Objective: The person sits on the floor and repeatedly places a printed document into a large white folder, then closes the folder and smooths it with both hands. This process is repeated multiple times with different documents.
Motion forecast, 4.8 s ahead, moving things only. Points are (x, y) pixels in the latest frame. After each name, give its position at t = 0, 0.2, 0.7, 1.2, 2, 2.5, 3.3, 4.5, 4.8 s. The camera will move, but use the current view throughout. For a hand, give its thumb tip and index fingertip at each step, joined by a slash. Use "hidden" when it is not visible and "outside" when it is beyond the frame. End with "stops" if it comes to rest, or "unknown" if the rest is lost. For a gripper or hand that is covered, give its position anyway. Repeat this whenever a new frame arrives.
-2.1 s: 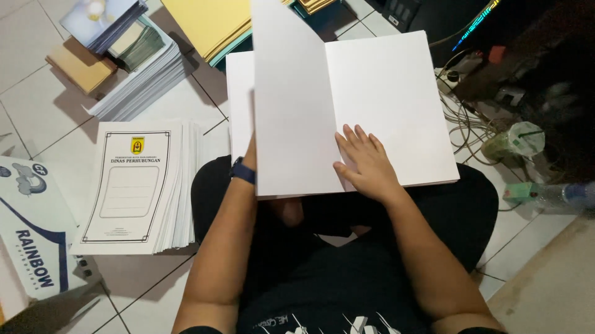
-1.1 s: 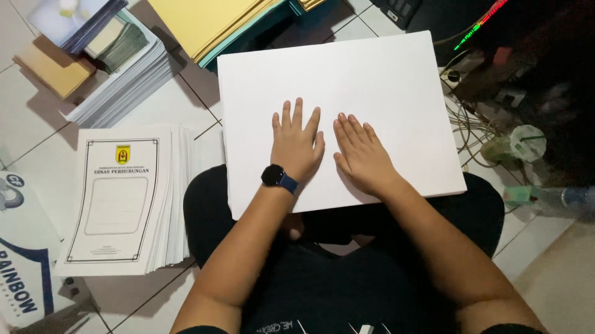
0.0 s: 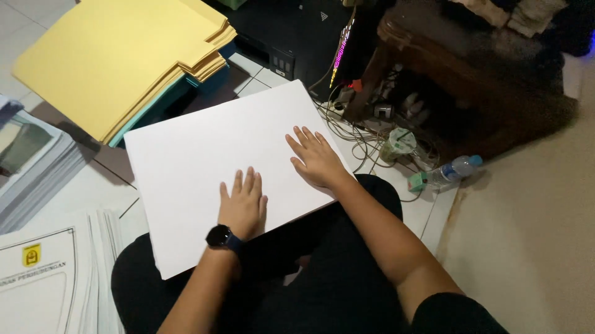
left hand: (263, 195)/(257, 175) (262, 189)/(254, 169) (244, 114)/(227, 103) (247, 138)/(229, 121) (254, 176)/(243, 155) (252, 173)/(238, 153) (253, 173)/(239, 153) (236, 179)/(228, 159) (260, 180)/(251, 159)
right hand: (291, 159)/(285, 138) (291, 159)/(286, 138) (293, 155)/(288, 134) (293, 157)/(287, 136) (294, 138)/(303, 118) (302, 154)/(316, 133) (295, 158)/(309, 136) (278, 152)/(276, 129) (282, 153)/(283, 131)

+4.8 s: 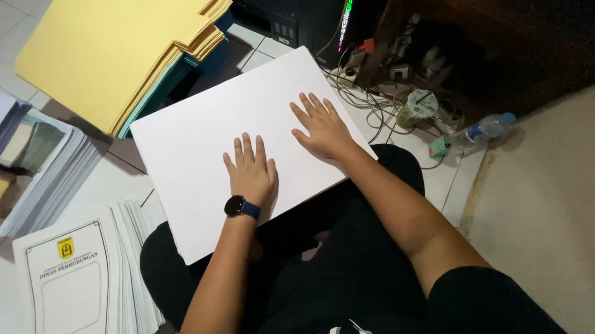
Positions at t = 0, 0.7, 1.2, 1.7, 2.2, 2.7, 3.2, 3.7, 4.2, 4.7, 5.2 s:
left hand: (270, 162)/(259, 140) (248, 108)/(229, 94) (249, 119)/(238, 102) (259, 141)/(245, 121) (246, 117)/(231, 100) (251, 136)/(237, 119) (283, 191)/(268, 169) (261, 126)/(246, 110) (236, 97)/(227, 84) (243, 104)/(230, 90) (249, 122)/(235, 107)

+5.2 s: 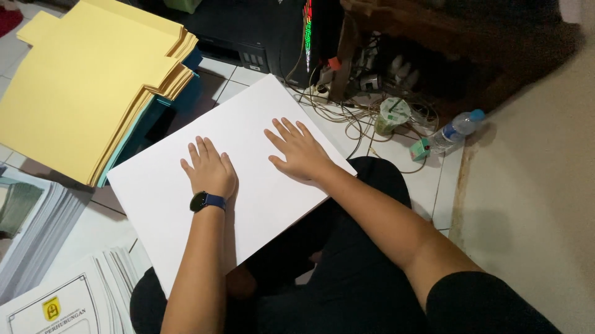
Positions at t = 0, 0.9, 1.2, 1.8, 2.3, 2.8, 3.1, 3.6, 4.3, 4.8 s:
left hand: (223, 154)/(207, 140) (246, 189)/(234, 169) (244, 189)/(233, 169) (256, 199)/(241, 179) (251, 183)/(235, 166) (212, 125)/(193, 116) (233, 160)/(216, 144) (262, 212)/(245, 191) (249, 211)/(230, 191) (249, 212)/(230, 193)
right hand: (269, 158)/(265, 133) (265, 124)/(270, 101) (266, 134)/(275, 109) (270, 144)/(276, 120) (272, 146)/(276, 121) (274, 143)/(278, 118) (273, 143)/(277, 119) (274, 146)/(277, 121) (211, 162)/(200, 145) (260, 120)/(264, 99)

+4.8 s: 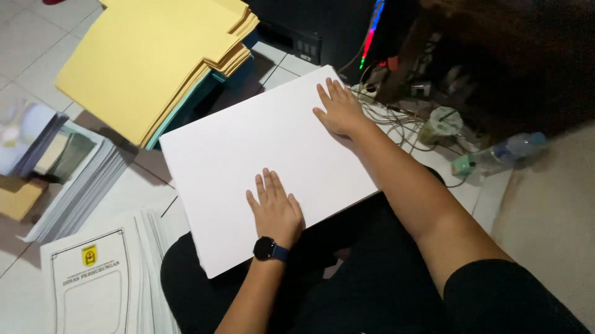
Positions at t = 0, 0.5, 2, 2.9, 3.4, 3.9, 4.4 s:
left hand: (291, 196)/(275, 174) (284, 156)/(272, 138) (304, 196)/(291, 174) (301, 199)/(291, 173) (302, 200)/(291, 174) (301, 200)/(291, 174) (298, 188)/(286, 166)
right hand: (313, 109)/(319, 89) (332, 125)/(337, 102) stops

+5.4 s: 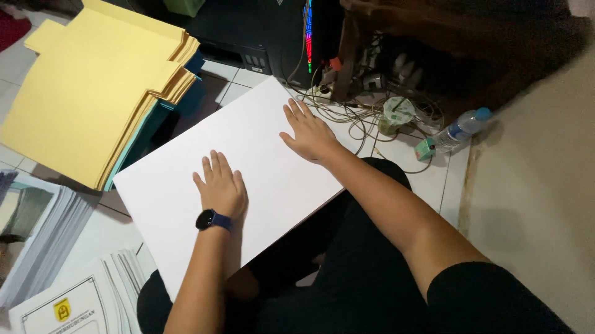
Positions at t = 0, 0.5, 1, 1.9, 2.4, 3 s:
left hand: (236, 172)/(221, 155) (260, 212)/(243, 191) (253, 214)/(238, 191) (259, 210)/(244, 188) (252, 191)/(237, 172) (245, 181)/(227, 162)
right hand: (281, 134)/(286, 109) (274, 140)/(278, 116) (217, 164)/(207, 145) (283, 143)/(284, 119) stops

